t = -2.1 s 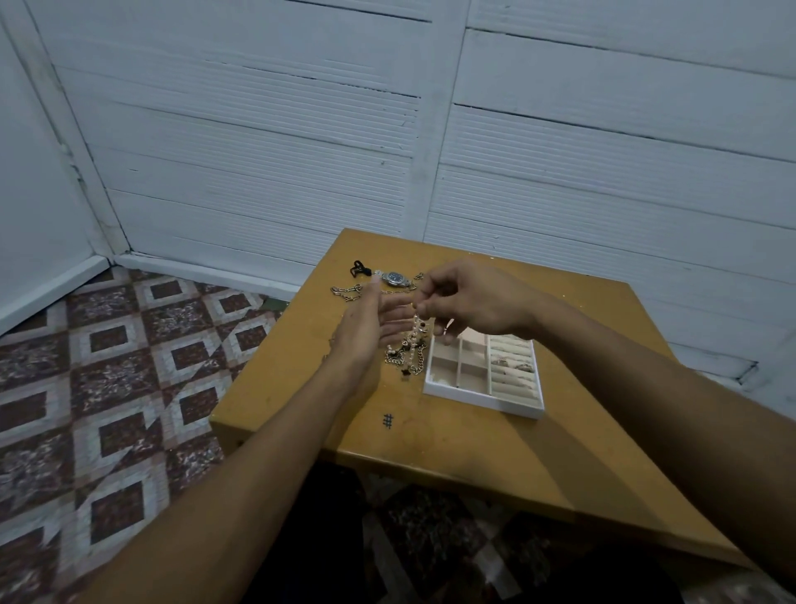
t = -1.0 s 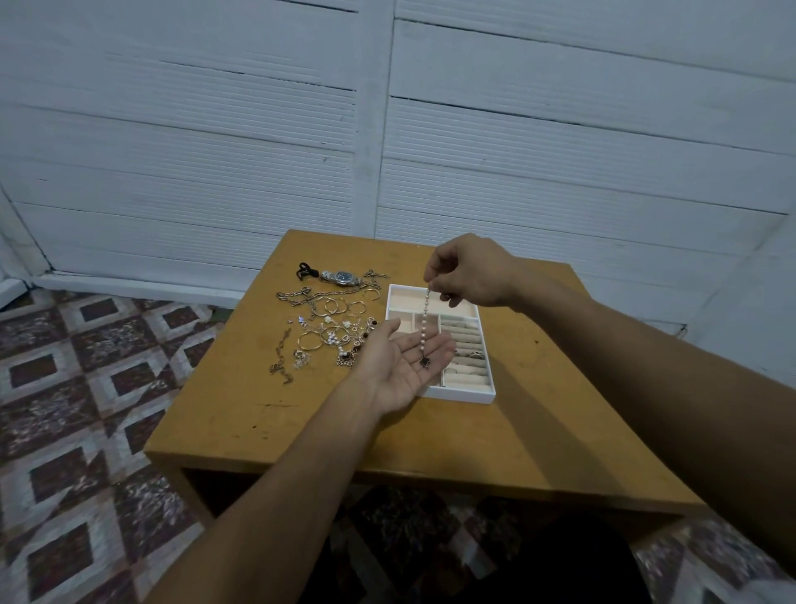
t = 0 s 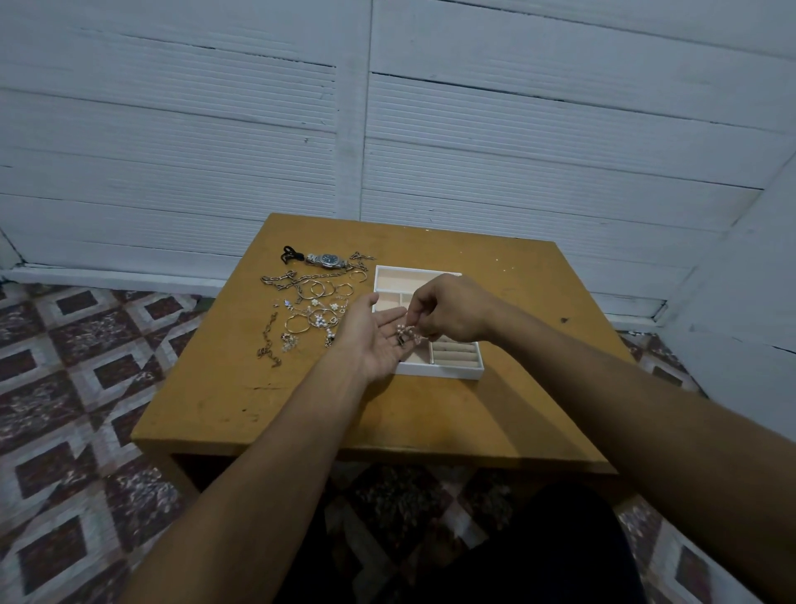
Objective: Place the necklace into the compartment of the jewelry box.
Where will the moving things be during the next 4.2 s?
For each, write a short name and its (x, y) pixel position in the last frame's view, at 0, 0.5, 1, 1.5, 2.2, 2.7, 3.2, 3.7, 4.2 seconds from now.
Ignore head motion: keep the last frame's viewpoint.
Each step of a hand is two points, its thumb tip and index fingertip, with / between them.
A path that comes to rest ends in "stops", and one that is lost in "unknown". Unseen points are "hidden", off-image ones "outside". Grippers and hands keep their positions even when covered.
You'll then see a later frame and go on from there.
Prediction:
pearl necklace with black charm: (404, 335) (418, 347) (417, 353) stops
silver chain bracelet with black bar: (336, 337) (336, 337) (336, 337) (336, 337) (336, 337) (329, 336) (343, 327) (351, 299) (359, 301)
left hand: (384, 295)/(413, 313) (385, 295)/(409, 316) (387, 295)/(408, 315) (343, 294)/(364, 308) (241, 324)/(255, 324) (267, 318)/(282, 321) (317, 306)/(325, 308) (322, 282)/(339, 298) (319, 274)/(346, 293)
right hand: (423, 329)/(411, 327) (427, 329)/(415, 327) (427, 333)/(417, 330) (393, 325)/(387, 321) (349, 331)/(339, 331) (339, 332)/(341, 333) (351, 297)/(345, 297) (357, 258)/(352, 268) (373, 260)/(361, 261)

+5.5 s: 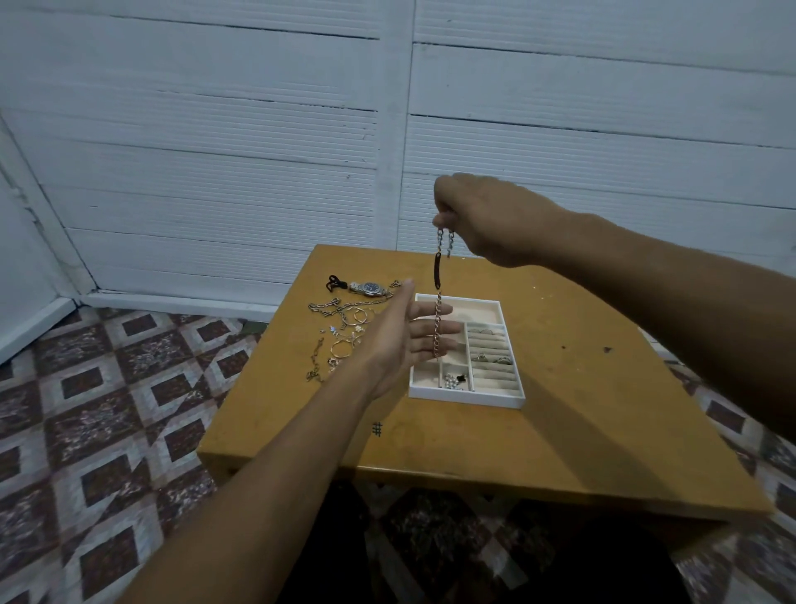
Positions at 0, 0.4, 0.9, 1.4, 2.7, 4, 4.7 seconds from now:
silver chain bracelet with black bar: (438, 281) (450, 271) (445, 278) (424, 320) (447, 355) (414, 362) (427, 377)
left hand: (409, 279)/(449, 312) (436, 290)/(476, 318) (443, 305)/(477, 322) (413, 292)/(435, 296) (412, 315)/(454, 332) (396, 316)/(430, 340) (396, 317)/(421, 342)
right hand: (436, 211)/(450, 213) (447, 195)/(459, 199) (445, 219)/(451, 219) (451, 321)/(446, 314) (439, 318)/(438, 321) (426, 337)/(424, 342) (436, 347)/(434, 352)

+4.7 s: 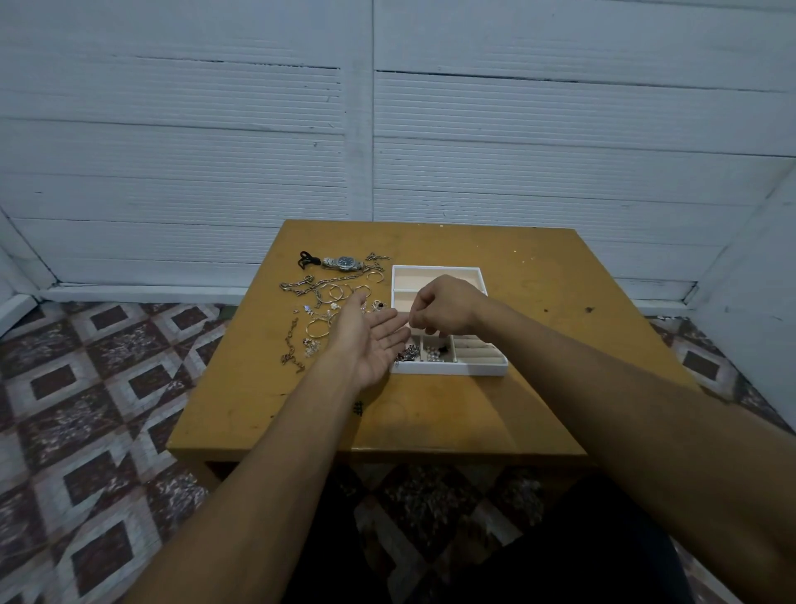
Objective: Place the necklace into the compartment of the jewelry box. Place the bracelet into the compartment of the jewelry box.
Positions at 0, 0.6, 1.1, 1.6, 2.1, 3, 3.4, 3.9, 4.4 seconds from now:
large gold hoop: (317, 329) (317, 329) (317, 329) (317, 329) (317, 329) (333, 306) (342, 298) (358, 301) (353, 299)
left hand: (370, 292)/(400, 316) (360, 287)/(391, 300) (330, 299)/(360, 307) (288, 304)/(313, 312) (297, 318)/(300, 324) (334, 329)/(320, 320) (332, 325)/(325, 320) (333, 314)/(327, 316) (316, 312)/(325, 290)
right hand: (414, 320)/(413, 325) (417, 341)/(413, 345) (395, 351)/(399, 354) (379, 334)/(374, 337) (340, 327)/(339, 324) (342, 304)/(341, 310) (351, 285)/(350, 291) (365, 299)/(357, 296) (372, 292)/(365, 296)

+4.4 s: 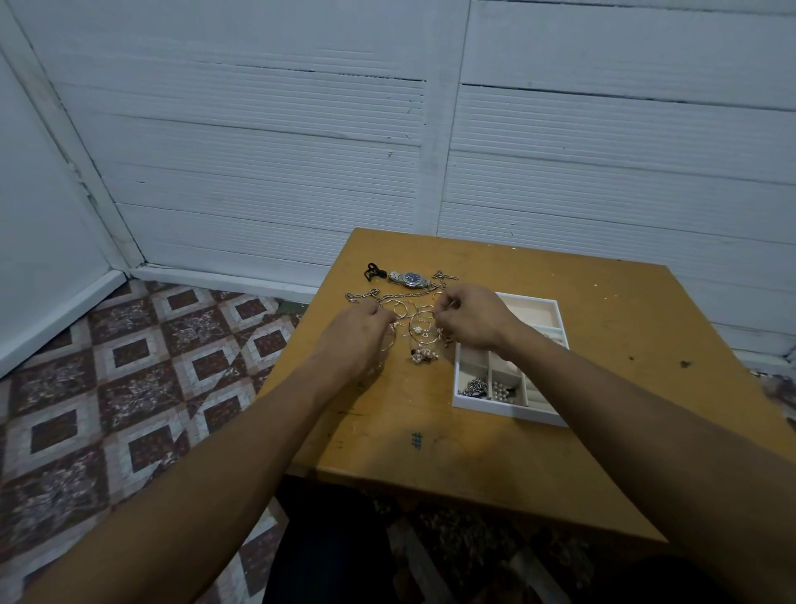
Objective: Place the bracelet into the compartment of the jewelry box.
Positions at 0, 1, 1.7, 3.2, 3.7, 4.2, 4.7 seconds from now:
large gold hoop: (424, 324) (436, 324) (441, 311) (447, 310) (450, 332) (459, 314) (453, 323)
pearl bracelet with dark charm: (423, 351) (436, 357) (430, 348) (442, 349) (437, 339) (436, 342) (422, 355)
left hand: (381, 329)/(392, 308) (388, 327)/(388, 324) (401, 343)/(391, 341) (444, 346)/(440, 349) (422, 332)/(417, 337) (433, 345)/(427, 348) (393, 339)/(387, 335)
right hand: (442, 317)/(435, 321) (456, 324)/(448, 321) (453, 320)/(453, 312) (458, 305)/(451, 310) (456, 324)/(449, 329) (467, 310)/(461, 315) (471, 313)/(466, 317)

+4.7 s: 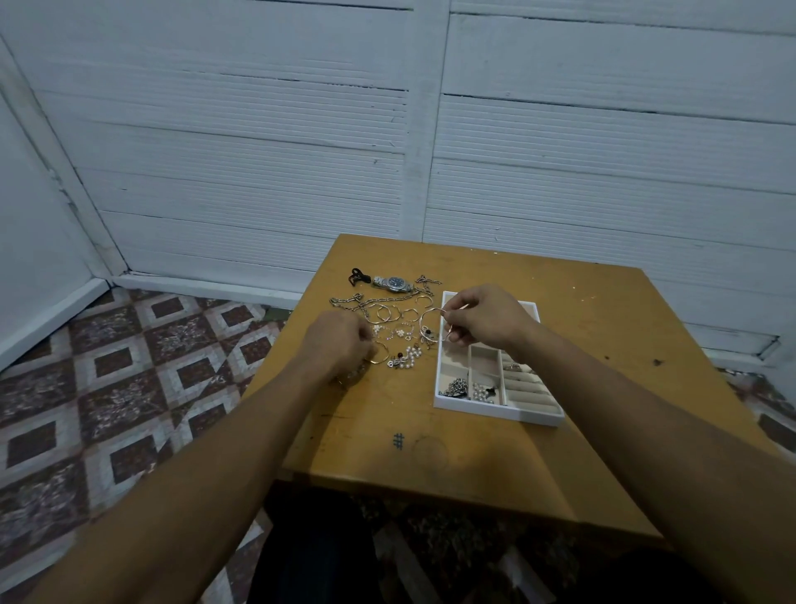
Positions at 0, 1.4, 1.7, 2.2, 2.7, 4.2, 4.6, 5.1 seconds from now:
large gold hoop: (433, 325) (526, 307) (522, 313) (525, 319) (528, 319) (508, 312) stops
large gold hoop: (376, 352) (439, 321) (463, 319) (485, 312) (502, 311) hidden hidden (517, 321)
left hand: (376, 343)/(370, 338) (427, 316)/(429, 317) (450, 311)/(453, 315) (478, 302)/(480, 305) (488, 292)/(493, 298) (436, 298)/(439, 298) (384, 321)/(378, 301) (381, 313)/(374, 310)
right hand: (451, 316)/(445, 319) (536, 297)/(529, 298) (527, 300)/(520, 304) (527, 310)/(521, 308) (538, 301)/(529, 303) (502, 296)/(493, 293) (433, 293)/(428, 294) (421, 298)/(415, 302)

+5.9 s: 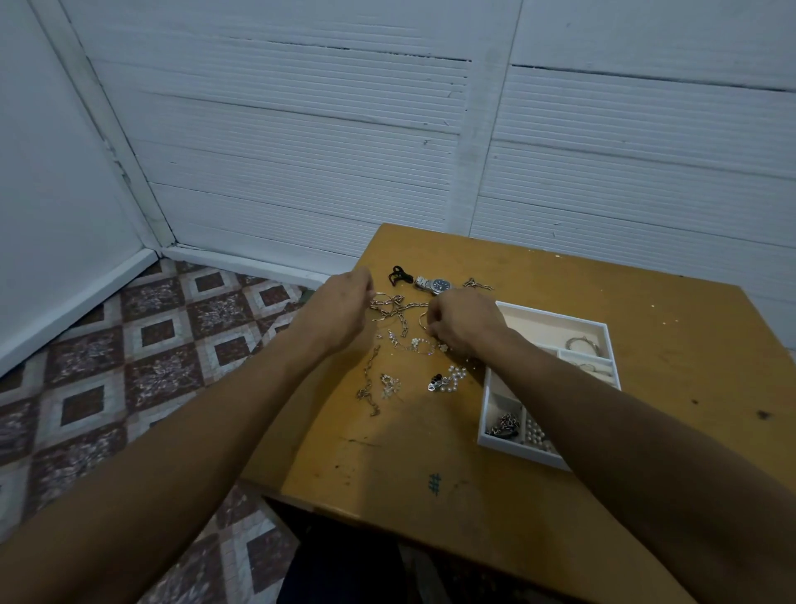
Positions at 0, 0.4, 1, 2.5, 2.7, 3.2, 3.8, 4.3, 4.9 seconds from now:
thin gold hoop: (381, 303) (383, 322) (385, 321) (546, 342) (548, 339) (577, 336) (599, 346) (603, 348) hidden
thin gold hoop: (428, 323) (430, 320) (440, 316) (575, 346) (575, 345) (582, 344) (582, 344) (582, 344) hidden
left hand: (369, 287)/(368, 294) (370, 301)/(373, 307) (369, 303)/(372, 305) (517, 319)/(524, 323) (517, 315)/(524, 319) (547, 311)/(553, 313) (565, 328)/(577, 329) (574, 325)/(580, 324) (464, 318)/(458, 318)
right hand: (425, 324)/(428, 321) (427, 321)/(437, 307) (444, 304)/(439, 299) (591, 331)/(577, 328) (589, 337)/(578, 329) (628, 315)/(605, 312) (683, 351)/(665, 331) (673, 353)/(663, 331) (567, 331)/(562, 299)

